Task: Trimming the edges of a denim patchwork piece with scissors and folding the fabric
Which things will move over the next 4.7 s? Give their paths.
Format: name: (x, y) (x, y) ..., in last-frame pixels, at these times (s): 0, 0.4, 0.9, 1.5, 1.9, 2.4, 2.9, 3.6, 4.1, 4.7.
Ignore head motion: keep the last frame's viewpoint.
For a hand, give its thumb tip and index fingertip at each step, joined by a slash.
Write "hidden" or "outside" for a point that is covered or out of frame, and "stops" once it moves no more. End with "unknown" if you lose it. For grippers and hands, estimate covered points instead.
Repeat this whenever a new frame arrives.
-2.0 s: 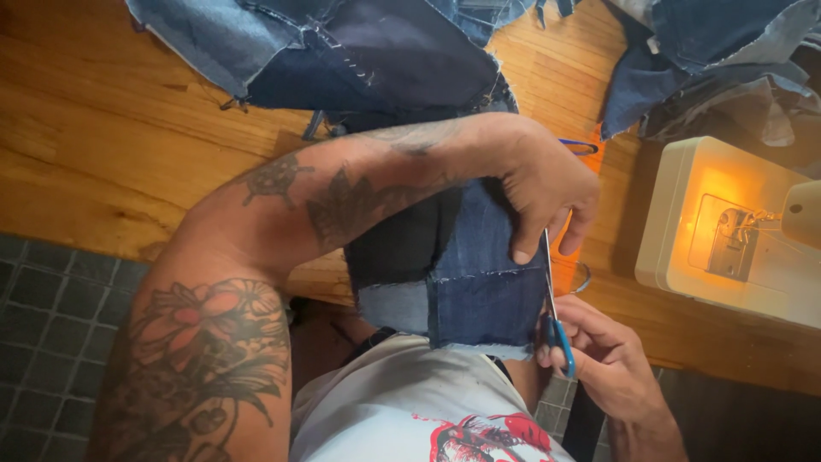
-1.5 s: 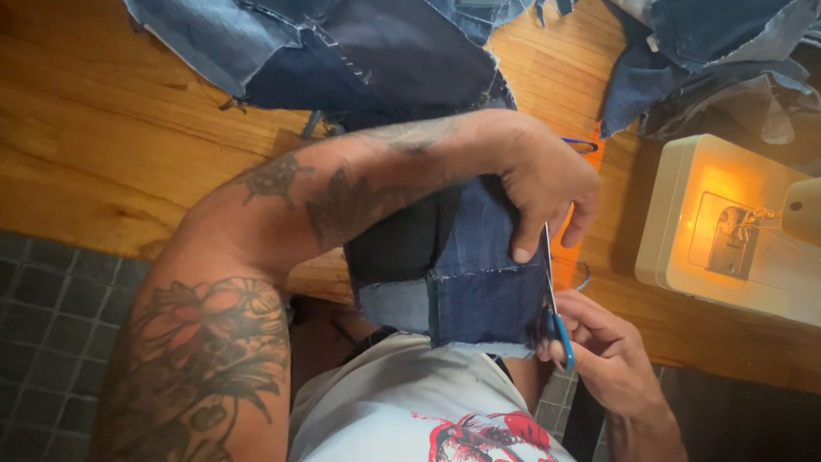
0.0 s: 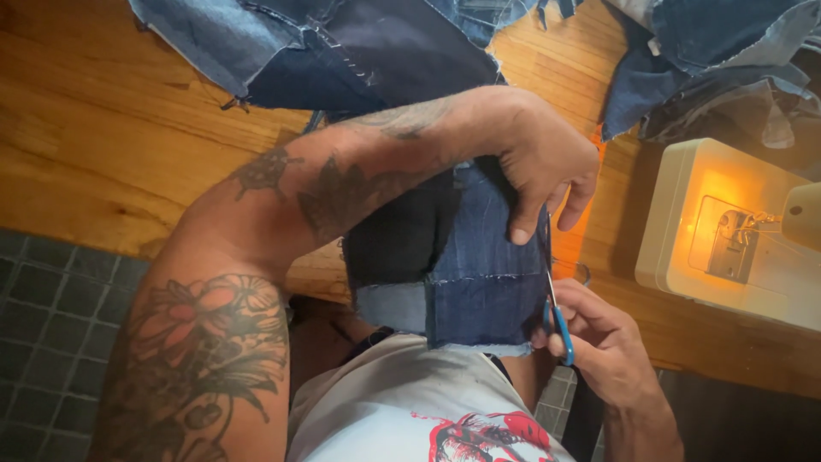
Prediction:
blue-handled scissors: (552, 300) (547, 299) (549, 298) (550, 305) (549, 328) (553, 326) (527, 330) (520, 331) (516, 339) (510, 344)
denim patchwork piece: (410, 87) (412, 86) (410, 86) (408, 84) (414, 155) (401, 126) (384, 89) (420, 108) (417, 114) (427, 127)
left hand: (512, 239)/(562, 228) (511, 238)/(566, 229) (512, 237)/(570, 225) (510, 234)/(562, 219) (482, 186)/(523, 172) unknown
right hand: (549, 345)/(535, 304) (543, 338)/(532, 301) (547, 345)/(534, 305) (551, 350)/(532, 305) (550, 374)/(526, 324) (566, 375)/(532, 319) (531, 373)/(505, 344) (523, 379)/(511, 326) (515, 388)/(500, 341) (507, 394)/(485, 356)

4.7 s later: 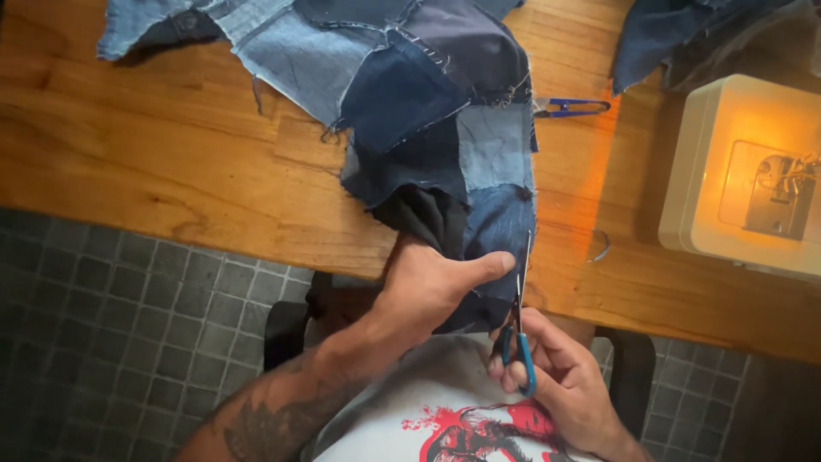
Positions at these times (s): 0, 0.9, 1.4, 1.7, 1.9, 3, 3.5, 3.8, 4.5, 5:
blue-handled scissors: (518, 318) (515, 329) (522, 325) (524, 318) (523, 319) (524, 309) (529, 311) (543, 313) (526, 331) (527, 326)
denim patchwork piece: (410, 103) (418, 113) (424, 112) (422, 113) (420, 110) (424, 115) (421, 118) (426, 119) (430, 125) (433, 124)
left hand: (510, 259)/(485, 276) (519, 269)/(486, 287) (523, 276)/(500, 300) (522, 275)/(492, 279) (531, 258)/(497, 254) (525, 264)/(496, 251) (516, 265)/(484, 259) (447, 297)/(469, 264) (535, 253)/(504, 234) (537, 260)/(506, 275)
right hand: (513, 367)/(495, 332) (502, 375)/(498, 324) (511, 371)/(508, 321) (513, 363)/(509, 313) (513, 366)/(505, 321) (515, 355)/(506, 313) (517, 358)/(511, 312) (536, 357)/(522, 312) (518, 379)/(501, 337) (523, 373)/(509, 329)

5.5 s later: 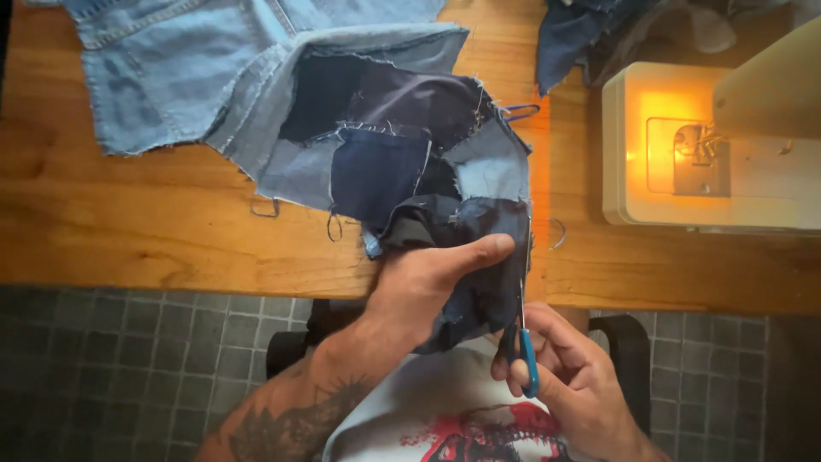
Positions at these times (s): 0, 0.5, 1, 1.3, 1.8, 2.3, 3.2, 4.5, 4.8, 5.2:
blue-handled scissors: (522, 321) (516, 320) (516, 314) (515, 313) (512, 304) (510, 296) (504, 286) (521, 282) (514, 295) (501, 312)
denim patchwork piece: (378, 139) (372, 138) (374, 136) (375, 134) (378, 137) (380, 135) (377, 136) (374, 134) (362, 142) (364, 145)
left hand: (512, 240)/(497, 263) (510, 249)/(498, 297) (510, 246)/(495, 279) (506, 243)/(495, 272) (502, 235)/(489, 266) (502, 226)/(483, 248) (499, 231)/(474, 236) (423, 266)/(390, 229) (372, 313)/(389, 262) (472, 262)/(449, 265)
right hand: (518, 367)/(499, 316) (516, 368)/(491, 319) (517, 361)/(494, 327) (513, 360)/(498, 328) (512, 356)/(501, 311) (509, 343)/(491, 304) (500, 331)/(487, 295) (525, 327)/(509, 284) (514, 339)/(495, 301) (501, 354)/(484, 312)

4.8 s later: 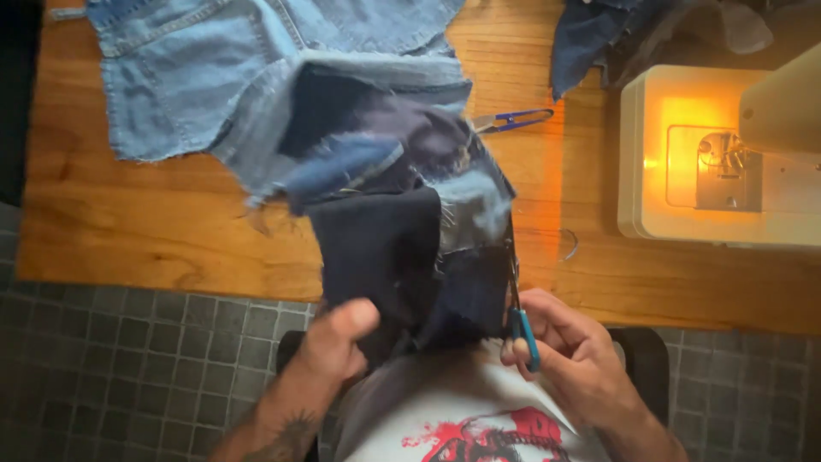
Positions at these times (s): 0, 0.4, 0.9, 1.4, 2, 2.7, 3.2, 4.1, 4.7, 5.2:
blue-handled scissors: (518, 303) (503, 320) (500, 323) (507, 322) (508, 324) (505, 317) (506, 314) (497, 314) (495, 300) (498, 294)
denim patchwork piece: (366, 144) (365, 147) (361, 154) (353, 162) stops
left hand: (373, 317)/(393, 264) (474, 269)/(452, 270) (479, 247)/(467, 253) (487, 250)/(470, 249) (486, 236)/(469, 254) (487, 253)/(490, 273) (488, 262)/(477, 281) (479, 231)/(469, 224) (478, 231)/(469, 242) (477, 234)/(471, 252)
right hand: (516, 348)/(499, 308) (501, 365)/(486, 319) (502, 369)/(484, 323) (498, 367)/(485, 318) (497, 367)/(488, 318) (493, 364)/(487, 316) (494, 359)/(487, 311) (487, 359)/(480, 316) (488, 348)/(481, 303) (490, 341)/(482, 301)

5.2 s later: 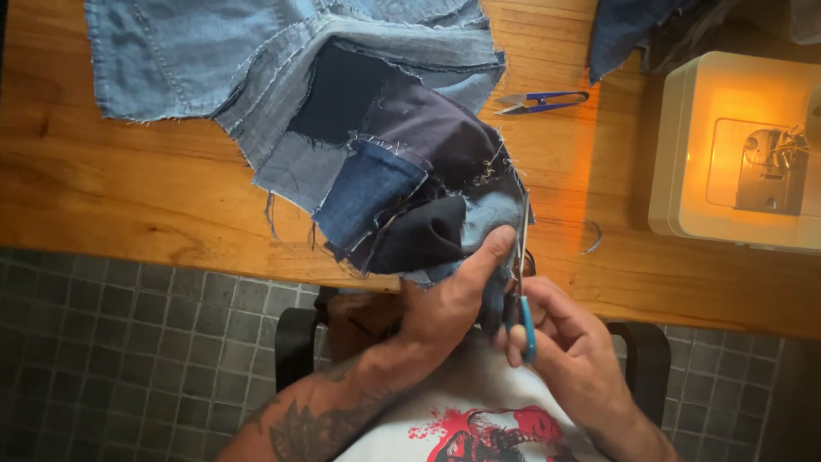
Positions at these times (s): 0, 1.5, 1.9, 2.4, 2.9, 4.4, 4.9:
blue-handled scissors: (520, 289) (509, 302) (506, 311) (502, 313) (498, 300) (495, 310) (495, 302)
denim patchwork piece: (372, 144) (361, 137) (360, 141) (361, 138) (355, 147) (360, 156) (364, 155)
left hand: (507, 226)/(498, 244) (253, 250)/(334, 208) (398, 230)/(410, 214) (443, 213)/(410, 248) (475, 242)/(441, 263) (478, 247)/(461, 254) (482, 250)/(460, 260)
right hand: (511, 337)/(501, 294) (510, 343)/(493, 303) (499, 354)/(485, 311) (506, 362)/(487, 316) (494, 346)/(484, 305) (490, 356)/(481, 310) (498, 348)/(486, 303)

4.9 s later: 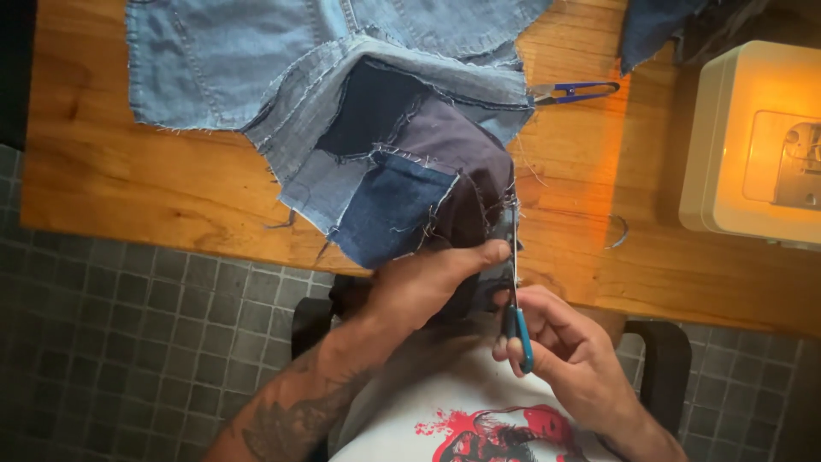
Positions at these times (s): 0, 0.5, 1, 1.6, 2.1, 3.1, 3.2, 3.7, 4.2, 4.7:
left hand: (504, 244)/(478, 256) (510, 232)/(486, 245) (514, 237)/(500, 256) (512, 242)/(502, 290) (505, 202)/(485, 210) (499, 228)/(488, 248) (501, 227)/(488, 230) (504, 229)/(494, 226) (503, 231)/(492, 280) (506, 217)/(485, 233)
right hand: (516, 347)/(505, 300) (509, 340)/(501, 290) (513, 341)/(506, 292) (511, 335)/(504, 289) (503, 342)/(503, 290) (503, 348)/(493, 300) (501, 349)/(493, 302) (502, 344)/(500, 296) (505, 339)/(495, 289) (504, 333)/(493, 287)

